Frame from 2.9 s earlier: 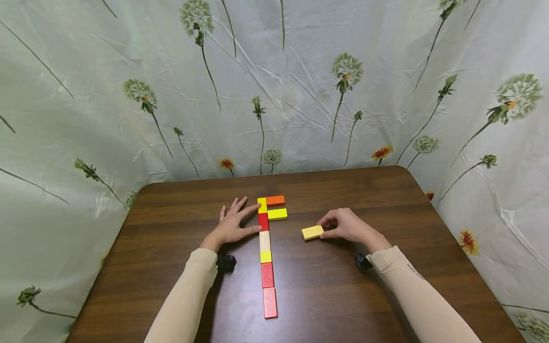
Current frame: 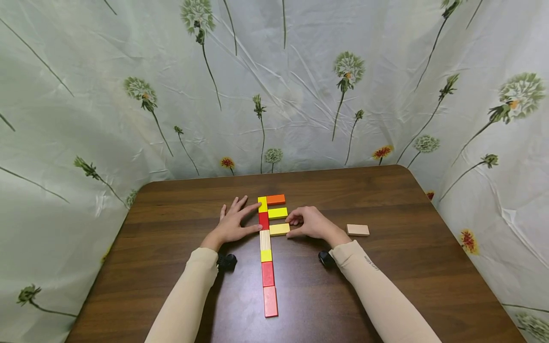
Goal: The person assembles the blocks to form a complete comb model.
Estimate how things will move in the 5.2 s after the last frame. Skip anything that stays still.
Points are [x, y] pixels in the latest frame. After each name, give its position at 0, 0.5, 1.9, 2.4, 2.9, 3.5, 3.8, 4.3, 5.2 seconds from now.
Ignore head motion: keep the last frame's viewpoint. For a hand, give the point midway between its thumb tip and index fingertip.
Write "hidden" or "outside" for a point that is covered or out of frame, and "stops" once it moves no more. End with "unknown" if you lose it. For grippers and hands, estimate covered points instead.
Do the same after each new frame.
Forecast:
plain beige wooden block: [358, 230] [358, 230] [358, 229] [358, 230] [358, 230] [345, 230] [331, 233] [307, 237] [284, 243]
right hand: [284, 232] [299, 226] [351, 232] [363, 236] [365, 236] [352, 234] [338, 237] [313, 241] [290, 246]

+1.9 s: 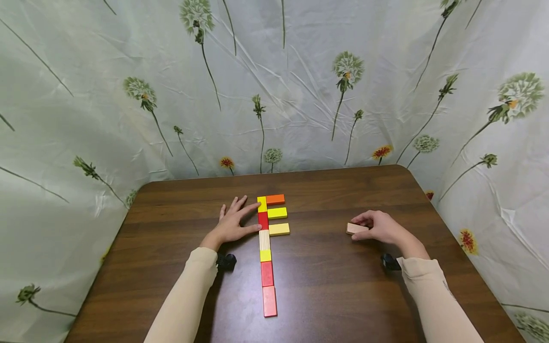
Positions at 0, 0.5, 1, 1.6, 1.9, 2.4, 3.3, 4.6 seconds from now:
plain beige wooden block: [357, 229] [357, 230] [358, 230] [344, 230] [330, 233] [306, 237] [283, 242] [280, 243]
right hand: [351, 232] [362, 236] [364, 235] [351, 234] [337, 236] [313, 241] [289, 245] [285, 246]

